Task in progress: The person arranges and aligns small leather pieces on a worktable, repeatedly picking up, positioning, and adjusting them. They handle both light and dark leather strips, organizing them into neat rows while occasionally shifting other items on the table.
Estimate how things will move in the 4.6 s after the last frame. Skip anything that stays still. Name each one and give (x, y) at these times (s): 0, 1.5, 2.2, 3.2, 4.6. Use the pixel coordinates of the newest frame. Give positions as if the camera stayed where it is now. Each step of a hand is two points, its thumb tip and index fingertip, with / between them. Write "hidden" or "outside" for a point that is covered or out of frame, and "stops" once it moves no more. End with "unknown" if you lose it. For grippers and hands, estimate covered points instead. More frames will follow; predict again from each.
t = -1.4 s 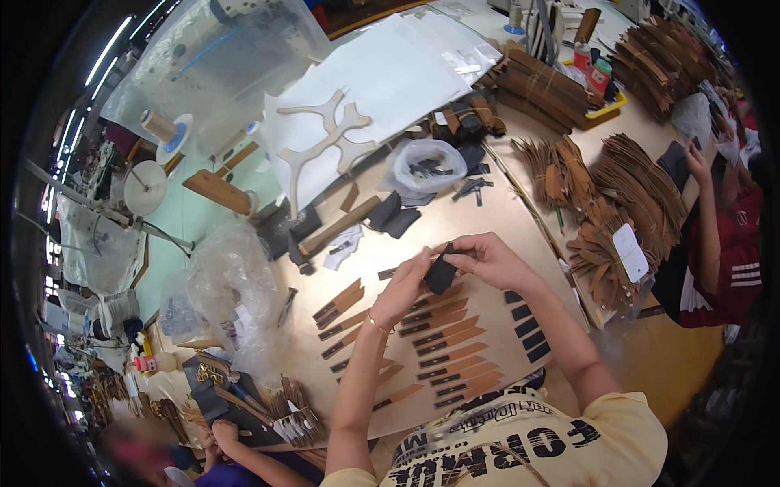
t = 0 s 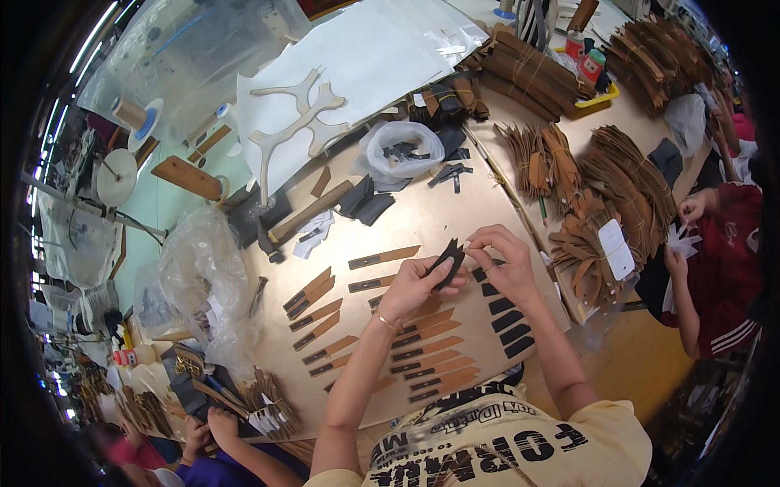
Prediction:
black leather piece: (446, 264) (446, 258) (447, 257) (422, 255) (423, 255)
left hand: (448, 258)/(460, 260) (446, 260)/(457, 251) (448, 265)/(457, 255) (412, 257)/(432, 247) (413, 255)/(430, 249)
right hand: (471, 252)/(473, 245) (457, 255)/(465, 238) (458, 260)/(464, 246) (483, 226)/(488, 212) (474, 211)/(481, 199)

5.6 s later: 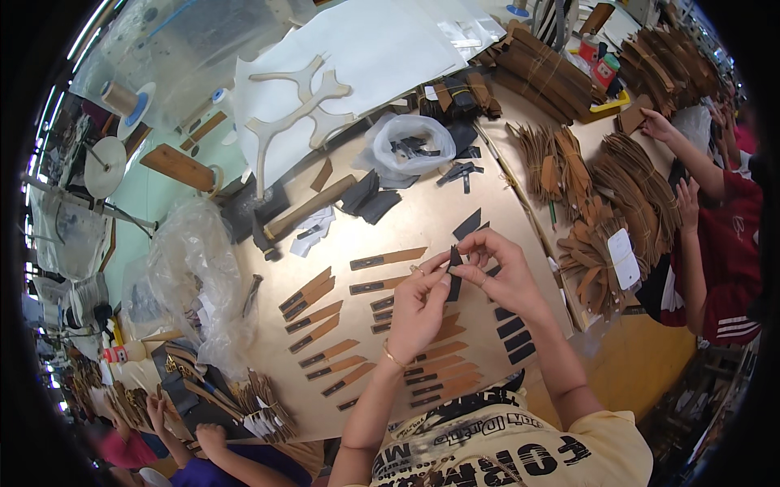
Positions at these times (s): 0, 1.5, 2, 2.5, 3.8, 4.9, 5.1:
black leather piece: (453, 274) (433, 252) (430, 269) (404, 214) (425, 192) stops
black leather piece: hidden hidden (436, 261) (443, 203) stops
black leather piece: (456, 262) (459, 212) stops
left hand: (446, 278)/(459, 272) (423, 271)/(428, 253) (416, 281)/(424, 270) (389, 223)/(387, 215) (440, 403)/(432, 397) (437, 397)/(433, 394) (433, 401)/(431, 400)
right hand: (457, 273)/(461, 251) (447, 260)/(444, 229) (449, 247)/(449, 239) (454, 193)/(455, 189) (479, 388)/(475, 385) (464, 385)/(463, 379) (465, 392)/(465, 390)

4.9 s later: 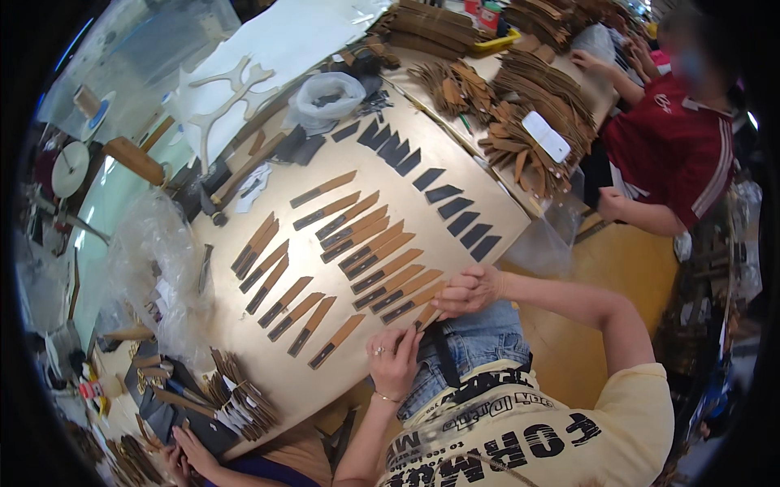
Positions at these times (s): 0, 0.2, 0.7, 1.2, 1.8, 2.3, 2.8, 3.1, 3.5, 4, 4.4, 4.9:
tan leather strip with black end: (425, 315) (428, 324) (449, 225) (426, 192) (425, 190) (424, 190) (426, 190) (428, 188) (425, 193) (427, 195) (432, 200) (423, 181)
left hand: (417, 336)/(411, 330) (413, 338)/(410, 333) (428, 235)/(422, 229) (412, 210)/(408, 204) (413, 205)/(413, 199) (412, 210)/(413, 197) (415, 218)/(419, 199) (414, 217)/(418, 199) (415, 215)/(417, 200) (417, 212)/(423, 195) (426, 217)/(436, 200) (399, 199)/(400, 191)
right hand: (442, 316)/(437, 304) (445, 318)/(443, 312) (464, 208)/(452, 197) (437, 185)/(433, 168) (435, 188)/(435, 164) (434, 188)/(435, 164) (441, 182)/(443, 161) (445, 175)/(446, 148) (444, 197)/(440, 183) (445, 206)/(436, 192) (446, 206)/(435, 190) (449, 169)/(450, 157)

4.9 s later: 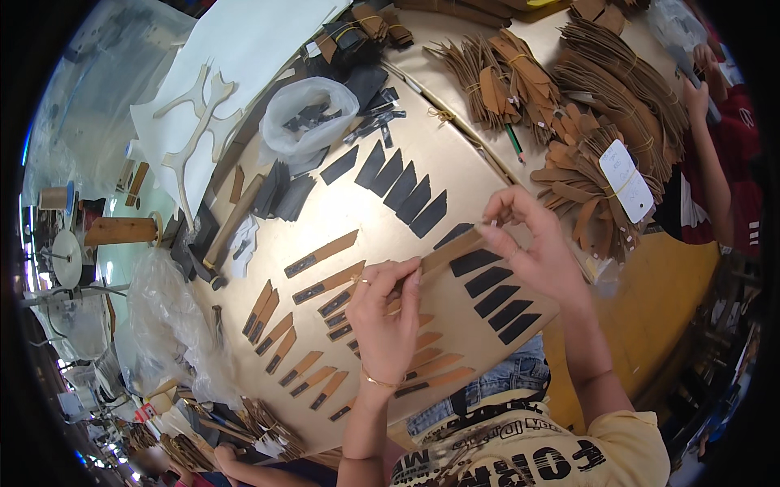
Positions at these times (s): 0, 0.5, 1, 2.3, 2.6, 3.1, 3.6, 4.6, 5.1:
tan leather strip with black end: (446, 253) (426, 235) (435, 246) (425, 229) (426, 229) (431, 222) (431, 222) (431, 207) (434, 211)
left hand: (413, 276)/(415, 264) (412, 249)/(412, 241) (413, 270)/(415, 260) (411, 248)/(414, 238) (410, 258)/(418, 237) (412, 259)/(419, 236) (413, 254)/(419, 237) (413, 235)/(406, 223) (427, 232)/(423, 231)
right hand: (484, 234)/(487, 215) (449, 224)/(438, 194) (449, 235)/(453, 219) (437, 220)/(438, 194) (437, 222)/(436, 193) (451, 202)/(456, 168) (455, 205)/(458, 177) (437, 218)/(446, 218) (443, 213)/(454, 216)

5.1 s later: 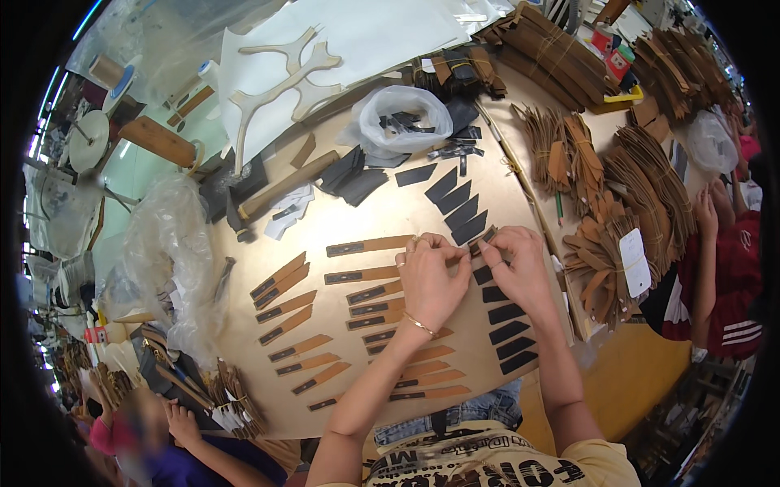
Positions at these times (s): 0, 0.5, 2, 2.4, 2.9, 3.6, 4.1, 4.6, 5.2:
tan leather strip with black end: (478, 242) (481, 238) (469, 241) (447, 256) (469, 241) (365, 332) hidden hidden hidden
tan leather strip with black end: hidden hidden hidden hidden (323, 408) (323, 408) (349, 393) (358, 388) (511, 340)
small white paper piece: hidden hidden (456, 244) (452, 242) (457, 237) (339, 352) hidden hidden hidden
left hand: (466, 258)/(461, 256) (325, 231)/(312, 224) (451, 271)/(449, 251) (422, 269)/(433, 250) (435, 259)/(443, 246) (358, 353)/(353, 335) (336, 405)/(329, 394) (346, 397)/(351, 387) (477, 352)/(481, 335)
right hand: (486, 246)/(492, 252) (489, 238)/(494, 244) (475, 249)/(476, 251) (454, 276)/(463, 250) (498, 231)/(510, 205) (475, 300)/(470, 268) (396, 418)/(381, 413) (432, 410)/(435, 367) (509, 346)/(523, 291)

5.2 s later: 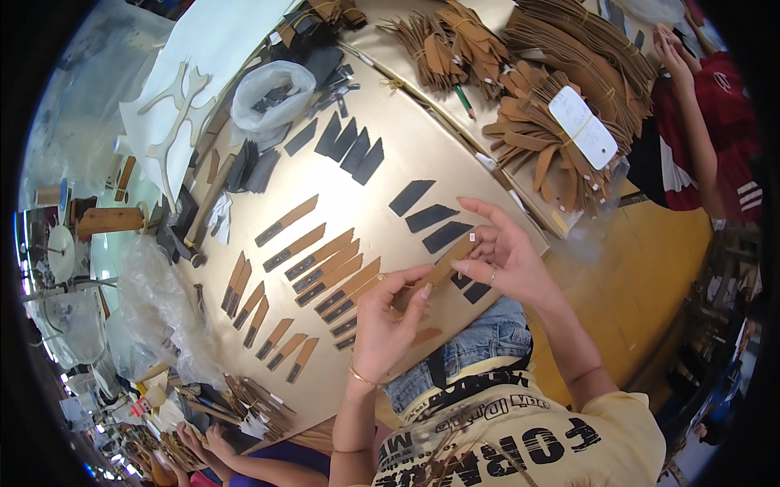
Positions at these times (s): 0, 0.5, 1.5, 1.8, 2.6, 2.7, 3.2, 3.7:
tan leather strip with black end: (444, 267) (424, 221) (356, 168) (355, 168) (356, 165) stops
left hand: (428, 289)/(429, 270) (409, 252)/(405, 239) (354, 197)/(350, 196) (355, 199)/(353, 197) (358, 200)/(358, 191) (360, 200)/(361, 189) stops
right hand: (459, 272)/(457, 206) (451, 229)/(443, 184) (384, 162)/(374, 125) (388, 164)/(378, 125) (388, 165)/(382, 122) (389, 164)/(382, 122) (395, 148)/(392, 106) (396, 148)/(397, 112)

